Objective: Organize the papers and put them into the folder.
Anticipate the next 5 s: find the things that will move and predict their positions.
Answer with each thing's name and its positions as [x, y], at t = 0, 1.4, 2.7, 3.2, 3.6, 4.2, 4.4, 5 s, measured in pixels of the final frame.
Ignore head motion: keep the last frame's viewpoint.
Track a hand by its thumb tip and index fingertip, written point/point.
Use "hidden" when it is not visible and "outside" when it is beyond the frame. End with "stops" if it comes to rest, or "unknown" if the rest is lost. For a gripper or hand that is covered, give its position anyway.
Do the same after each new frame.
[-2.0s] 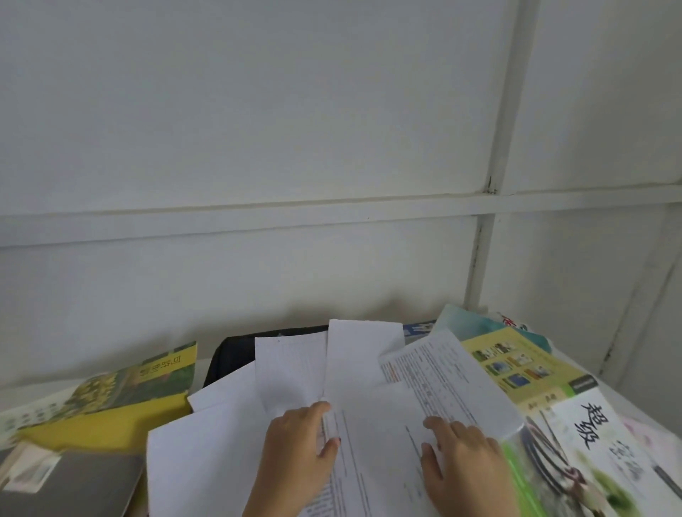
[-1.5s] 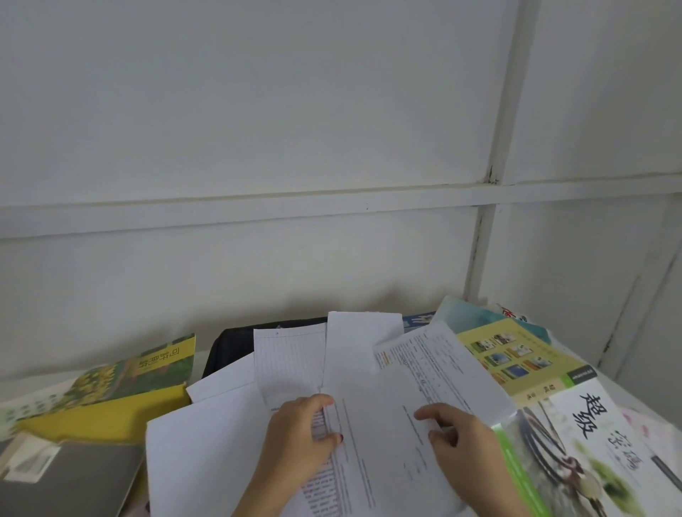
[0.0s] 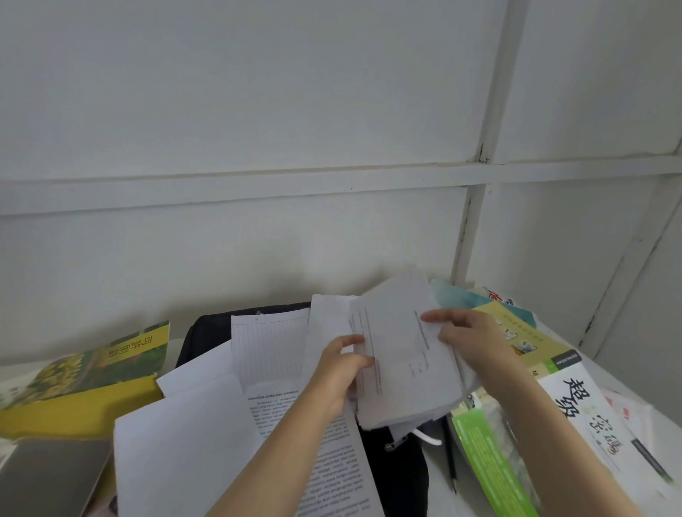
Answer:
stack of white papers: [405, 354] [238, 391] [76, 480] [168, 447] [178, 472] outside outside [254, 384]
left hand: [371, 362]/[367, 339] [229, 366]/[232, 340] [173, 397]/[183, 378] [196, 423]/[227, 397] [212, 438]/[240, 407] [231, 483]/[257, 441] [237, 466]/[250, 431] [246, 369]/[250, 342]
right hand: [442, 334]/[421, 319] [310, 362]/[290, 356] [283, 378]/[250, 355] [308, 413]/[273, 403] [315, 423]/[277, 417] [334, 453]/[318, 421] [324, 439]/[301, 427] [320, 354]/[308, 344]

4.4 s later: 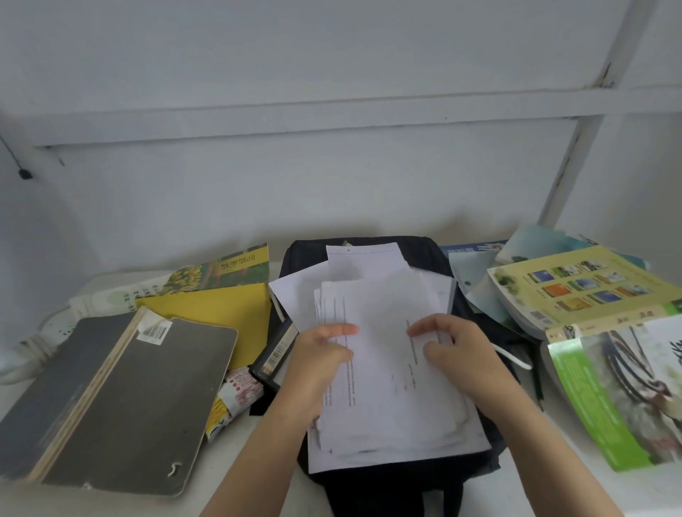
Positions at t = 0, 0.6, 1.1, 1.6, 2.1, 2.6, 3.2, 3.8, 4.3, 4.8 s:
stack of white papers: [384, 360] [375, 289] [377, 287] [368, 302] [376, 399] [363, 408] [335, 311] [335, 332] [341, 300] [361, 282]
left hand: [347, 356]/[359, 329] [343, 285]/[343, 264] [342, 267]/[351, 254] [327, 276]/[335, 259] [334, 368]/[333, 340] [327, 373]/[334, 352] [303, 296]/[300, 266] [292, 307]/[293, 283] [301, 289]/[309, 251] [335, 266]/[321, 208]
right hand: [426, 342]/[406, 330] [410, 279]/[397, 269] [402, 271]/[392, 263] [392, 276]/[386, 270] [399, 363]/[393, 347] [400, 365]/[393, 358] [379, 305]/[374, 297] [366, 314]/[360, 308] [387, 302]/[379, 290] [408, 272]/[410, 234]

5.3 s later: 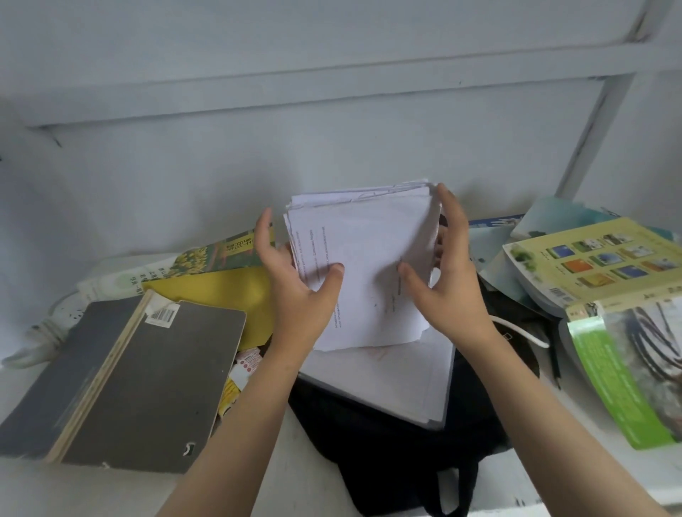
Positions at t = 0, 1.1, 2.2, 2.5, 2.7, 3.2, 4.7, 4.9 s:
stack of white papers: [364, 269] [370, 268] [482, 312] [527, 312] [526, 310] [503, 306] [382, 306] [382, 314]
translucent folder with dark spine: [384, 368] [384, 368] [384, 368] [384, 368] [398, 326] [380, 328] [289, 292] [286, 292]
left hand: [335, 265]/[271, 212] [338, 302]/[308, 245] [417, 318]/[420, 277] [440, 431]/[439, 318] [422, 400]/[436, 342] [397, 406]/[413, 352] [190, 307]/[174, 280] [192, 303]/[196, 272]
right hand: [404, 264]/[434, 190] [411, 291]/[437, 232] [518, 333]/[514, 291] [563, 337]/[573, 301] [564, 337]/[577, 301] [539, 330]/[548, 293] [411, 314]/[403, 281] [408, 319]/[396, 289]

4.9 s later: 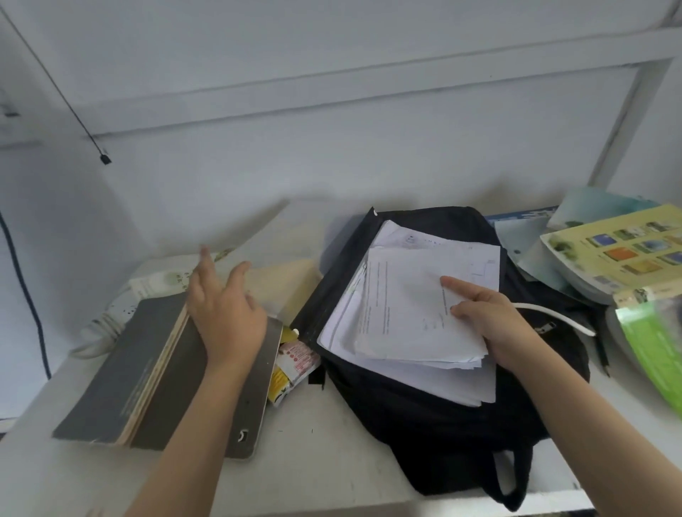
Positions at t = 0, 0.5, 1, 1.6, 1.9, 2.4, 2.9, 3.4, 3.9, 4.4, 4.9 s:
stack of white papers: [424, 304] [423, 298] [428, 279] [434, 272] [435, 265] [425, 246] [382, 240] [341, 232] [335, 239] [327, 231] [311, 232]
translucent folder with dark spine: [336, 282] [340, 279] [340, 274] [336, 276] [336, 275] [331, 273] [317, 294] [324, 289] [322, 296] [335, 279] [332, 274]
left hand: [243, 295]/[245, 266] [315, 285]/[290, 261] [308, 277]/[288, 256] [290, 286]/[286, 259] [277, 292]/[299, 283] [280, 277]/[297, 274] [300, 286]/[286, 239] [303, 287]/[289, 234] [302, 290]/[289, 238] [309, 290]/[293, 236] [303, 289]/[288, 237]
right hand: [451, 309]/[437, 280] [453, 306]/[436, 280] [455, 287]/[438, 260] [457, 280]/[439, 257] [459, 274]/[441, 248] [451, 254]/[434, 228] [411, 244]/[387, 226] [367, 239]/[358, 217] [359, 255]/[353, 229] [346, 244]/[361, 214] [341, 238]/[353, 221]

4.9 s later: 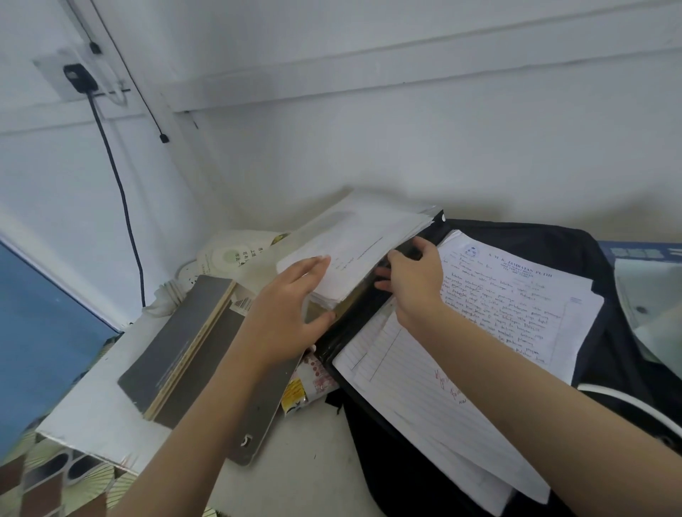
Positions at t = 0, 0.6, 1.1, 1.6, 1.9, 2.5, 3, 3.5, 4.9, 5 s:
stack of white papers: [354, 245] [333, 239] [333, 244] [331, 248] [352, 233] [466, 304] [468, 343] [463, 347] [501, 393] [509, 405]
translucent folder with dark spine: [368, 298] [367, 297] [365, 295] [374, 290] [389, 301] [457, 365] [455, 368] [448, 374] [485, 433] [496, 444]
left hand: [334, 308]/[327, 248] [331, 309]/[325, 251] [313, 296]/[319, 281] [279, 305]/[256, 265] [304, 297]/[287, 232] [386, 332]/[407, 345] [388, 320]/[400, 318] [397, 350]/[411, 330] [401, 404]/[434, 358] [407, 412]/[444, 366]
right hand: [391, 254]/[412, 234] [370, 257]/[368, 233] [399, 279]/[399, 257] [447, 322]/[447, 295] [464, 295]/[462, 267] [575, 257]/[592, 230] [540, 405]/[597, 343] [527, 401]/[574, 342] [581, 455]/[625, 387] [592, 469]/[653, 402]

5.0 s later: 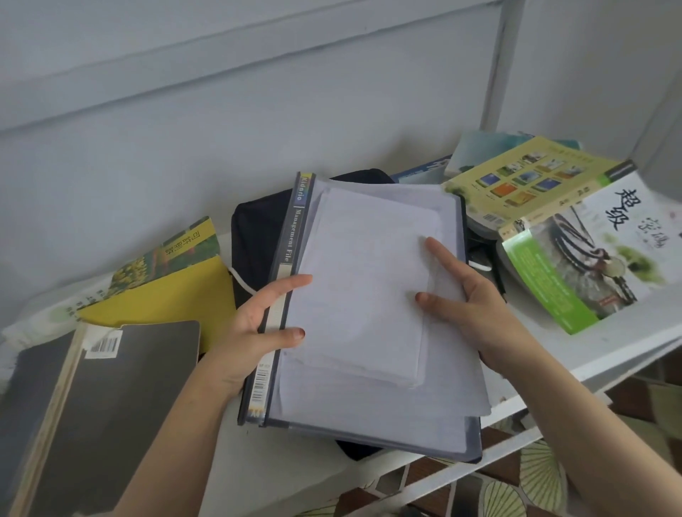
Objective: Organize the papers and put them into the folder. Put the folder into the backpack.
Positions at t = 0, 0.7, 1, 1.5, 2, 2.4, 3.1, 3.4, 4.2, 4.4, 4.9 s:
stack of white papers: [362, 286] [467, 346] [496, 370] [553, 426] [557, 443] [500, 442] [436, 419] [435, 424] [424, 446] [391, 425] [364, 353]
translucent folder with dark spine: [364, 314] [478, 383] [509, 411] [571, 473] [559, 499] [501, 502] [440, 474] [441, 476] [438, 501] [412, 473] [366, 389]
black backpack: [259, 235] [259, 235] [259, 235] [259, 235] [330, 304] [319, 290] [312, 292] [314, 286] [314, 284] [308, 278] [293, 254]
left hand: [301, 335]/[310, 281] [375, 349]/[371, 295] [359, 373]/[373, 347] [374, 404]/[386, 374] [333, 303]/[335, 289] [300, 221]/[295, 210] [330, 328]/[336, 251] [314, 268]/[342, 284] [304, 262]/[343, 245] [305, 254]/[344, 239] [305, 262]/[340, 251]
right hand: [416, 293]/[427, 237] [535, 359]/[550, 287] [574, 391]/[599, 318] [650, 460]/[676, 373] [665, 503]/outside [587, 490]/[613, 392] [502, 443]/[523, 368] [503, 445]/[517, 371] [502, 446]/[496, 367] [459, 406]/[443, 338] [426, 309]/[429, 272]

